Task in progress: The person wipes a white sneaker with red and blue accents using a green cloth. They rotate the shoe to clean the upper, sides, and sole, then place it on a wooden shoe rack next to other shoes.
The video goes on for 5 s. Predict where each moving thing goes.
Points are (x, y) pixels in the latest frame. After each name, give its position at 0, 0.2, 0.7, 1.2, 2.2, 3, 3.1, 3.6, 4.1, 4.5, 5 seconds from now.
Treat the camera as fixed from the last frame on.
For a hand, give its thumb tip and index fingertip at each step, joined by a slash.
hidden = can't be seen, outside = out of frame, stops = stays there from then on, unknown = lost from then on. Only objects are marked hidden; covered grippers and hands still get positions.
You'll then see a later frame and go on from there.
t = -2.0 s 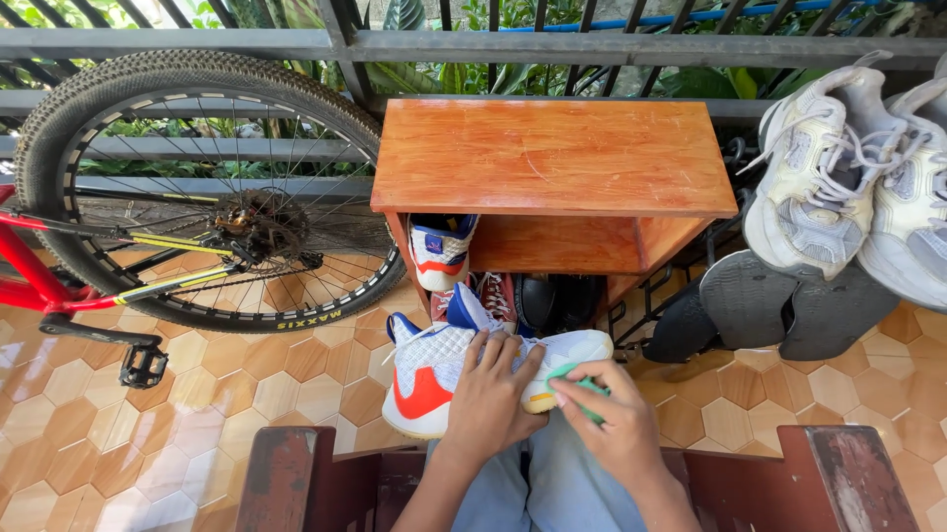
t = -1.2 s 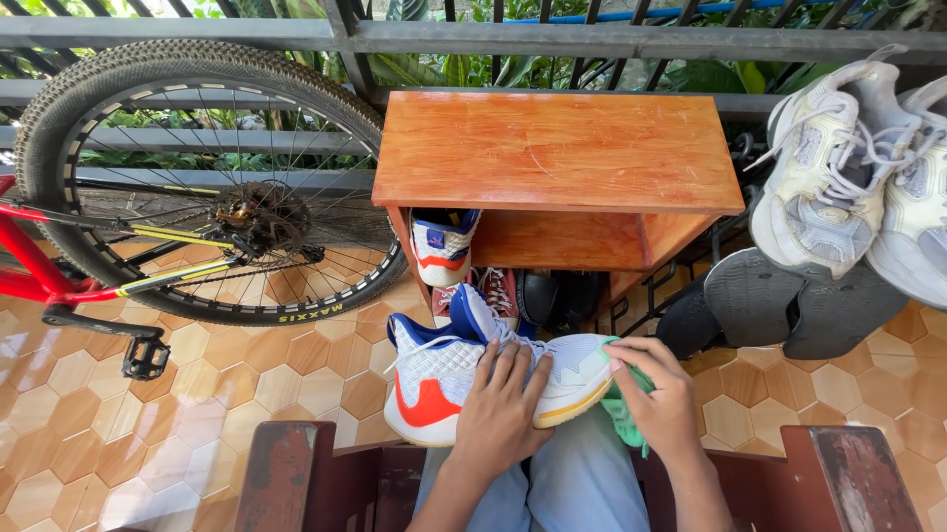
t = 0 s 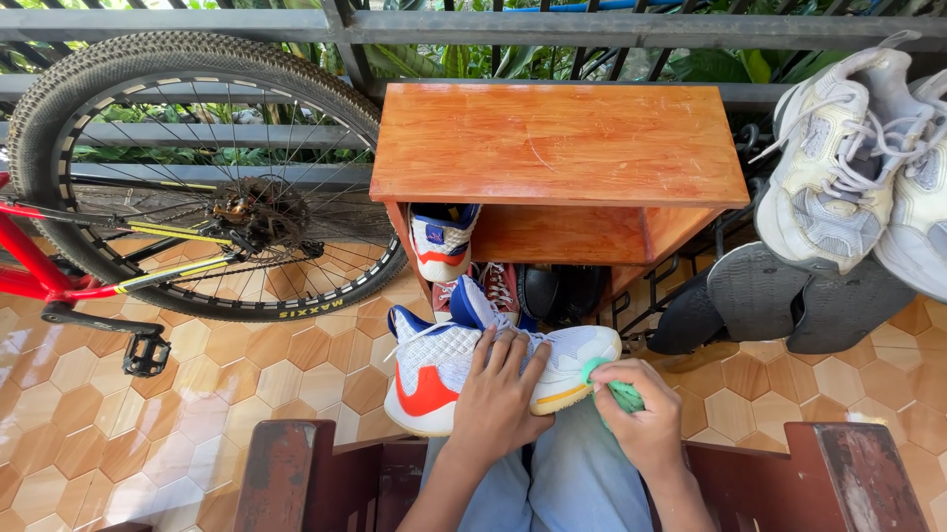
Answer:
green cloth: (616, 387) (600, 398) (610, 392) (608, 398) (629, 386) (624, 390) (622, 390) (619, 386) (609, 370) (611, 369) (609, 361)
right hand: (597, 384)/(594, 380) (582, 397)/(580, 396) (593, 393)/(588, 391) (591, 398)/(586, 396) (614, 348)/(605, 341) (625, 339)/(614, 327) (626, 337)/(612, 324) (601, 366)/(589, 356) (572, 401)/(577, 349) (571, 401)/(579, 352) (582, 394)/(576, 353)

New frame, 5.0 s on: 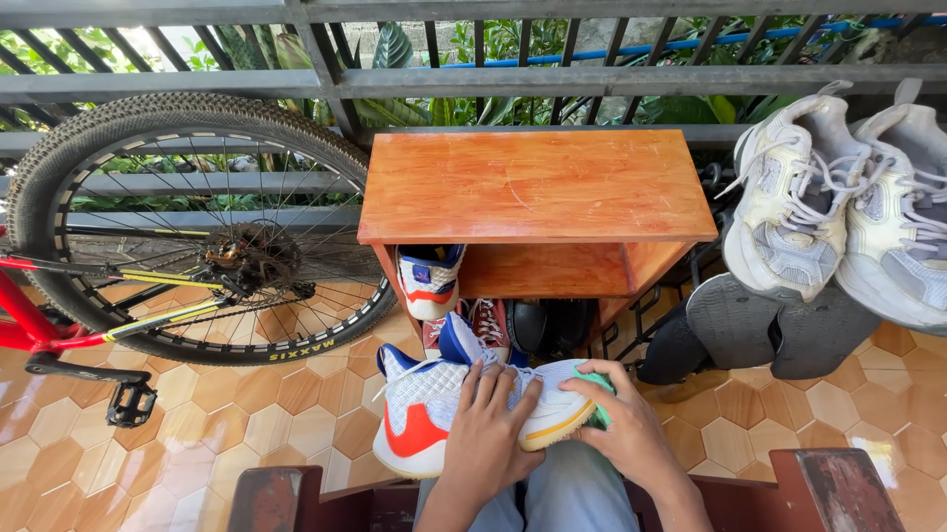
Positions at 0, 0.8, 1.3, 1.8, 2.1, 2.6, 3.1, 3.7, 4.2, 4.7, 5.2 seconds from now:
white sneaker with red and blue accents: (484, 408) (514, 403) (514, 403) (514, 401) (501, 399) (517, 401) (514, 402) (510, 389) stops
green cloth: (595, 396) (630, 407) (615, 383) (586, 404) (565, 409) (555, 436) (565, 413) (562, 392) (561, 418) (580, 395) (559, 391)
left hand: (544, 445)/(538, 380) (496, 393)/(467, 351) (490, 396)/(446, 417) (501, 393)/(469, 413) (489, 370)/(465, 398) (505, 369)/(483, 384) (501, 366)/(482, 385) (544, 475)/(513, 389) (523, 451)/(507, 394) (530, 456)/(509, 399) (531, 456)/(509, 401)
right hand: (570, 431)/(562, 388) (605, 419)/(599, 373) (605, 384)/(599, 339) (593, 389)/(581, 387) (528, 436)/(509, 415) (499, 491)/(488, 461) (519, 450)/(504, 413) (525, 421)/(523, 397) (526, 445)/(520, 432) (570, 386)/(568, 367) (531, 413)/(528, 403)

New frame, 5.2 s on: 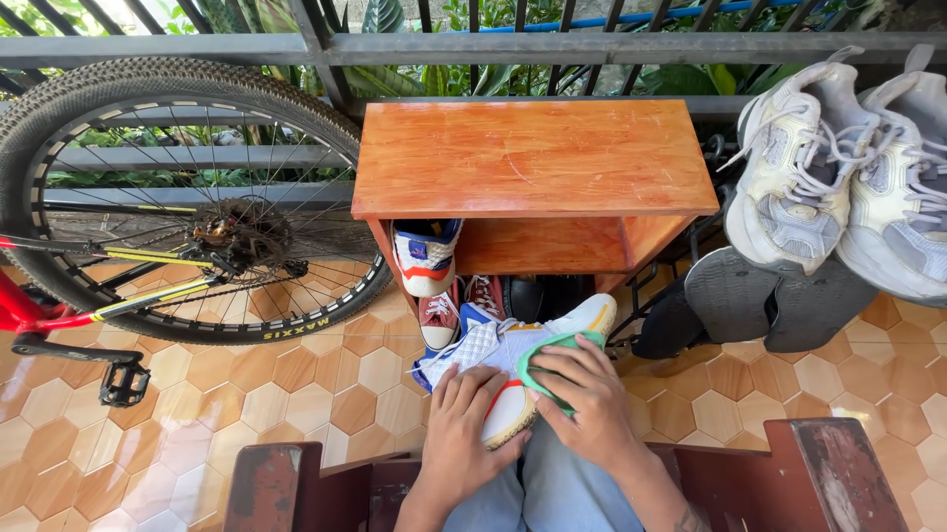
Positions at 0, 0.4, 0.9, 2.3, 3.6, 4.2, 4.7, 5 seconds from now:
green cloth: (559, 365) (593, 376) (570, 353) (561, 358) (583, 361) (578, 368) (581, 388) (611, 374)
left hand: (531, 429)/(508, 375) (529, 430)/(507, 377) (529, 431)/(509, 379) (528, 428)/(508, 379) (530, 431)/(511, 379) (527, 405)/(509, 384) (511, 343)/(482, 340) (505, 339)/(479, 341)
right hand: (531, 387)/(528, 378) (601, 323)/(594, 300) (545, 378)/(543, 363) (530, 374)/(529, 367) (571, 350)/(568, 343) (573, 350)/(563, 335) (577, 350)/(574, 328) (660, 329)/(644, 314)

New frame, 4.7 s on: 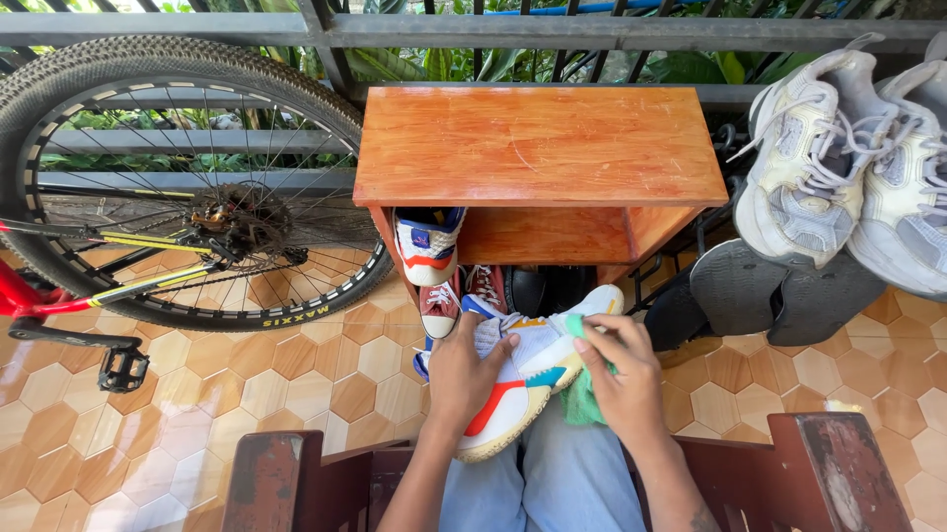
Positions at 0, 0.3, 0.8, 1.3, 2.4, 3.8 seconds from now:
green cloth: (584, 380) (614, 366) (595, 359) (567, 365) (575, 361) (540, 353)
left hand: (513, 334)/(484, 331) (508, 330)/(481, 332) (497, 335)/(484, 340) (507, 358)/(511, 352) (508, 375)/(511, 344) (507, 390)/(512, 374)
right hand: (581, 342)/(578, 319) (665, 322)/(649, 307) (592, 351)/(588, 305) (546, 377)/(534, 360) (507, 370)/(486, 376) (528, 369)/(513, 363)

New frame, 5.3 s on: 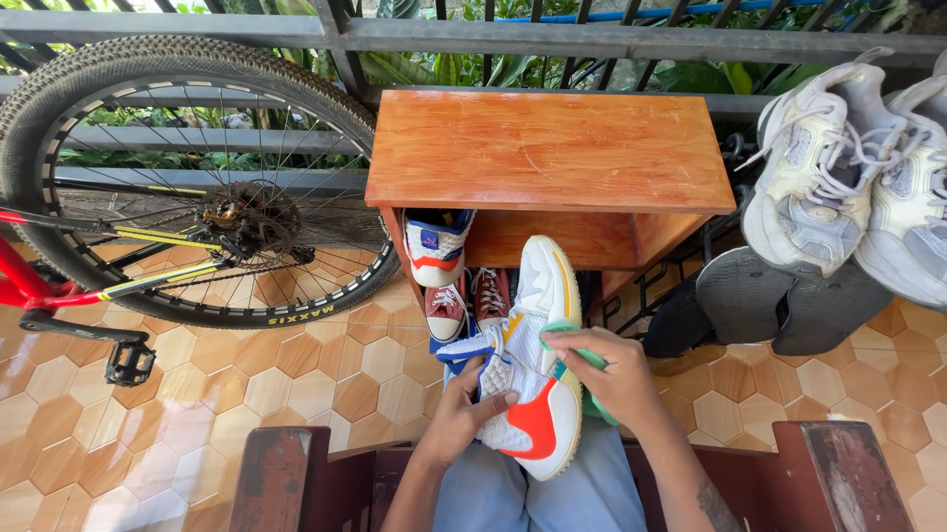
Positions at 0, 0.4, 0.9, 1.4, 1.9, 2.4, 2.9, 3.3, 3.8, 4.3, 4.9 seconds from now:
green cloth: (584, 365) (597, 367) (585, 365) (597, 370) (585, 366) (590, 379) (583, 368) (616, 376) (637, 363) (664, 362) (593, 394)
right hand: (559, 354)/(546, 341) (565, 315)/(551, 302) (559, 355)/(548, 344) (580, 334)/(567, 328) (566, 367)/(553, 366) (566, 383)/(558, 386) (574, 369)/(566, 349) (612, 361)/(606, 342) (675, 336)/(665, 329) (745, 330)/(697, 315) (585, 407)/(607, 424)

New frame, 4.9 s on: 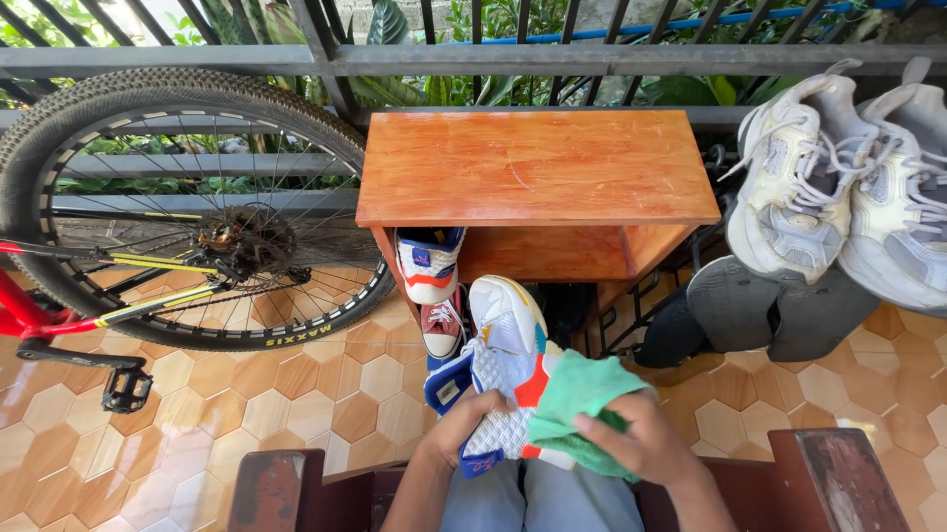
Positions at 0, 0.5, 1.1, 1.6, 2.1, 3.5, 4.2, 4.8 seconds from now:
green cloth: (583, 408) (569, 366) (557, 360) (554, 376) (555, 364) (555, 388) (553, 369) (569, 382)
left hand: (512, 407)/(527, 385) (500, 360)/(532, 357) (513, 367)/(531, 362) (504, 350)/(540, 355) (504, 350)/(530, 336) (461, 331)/(515, 323) (476, 346)/(509, 330) (488, 336)/(509, 331)
right hand: (574, 421)/(598, 438) (534, 372)/(538, 367) (532, 389)/(528, 347) (521, 439)/(510, 392) (507, 411)/(508, 374) (494, 476)/(496, 429) (496, 336)/(510, 293) (518, 331)/(514, 303)

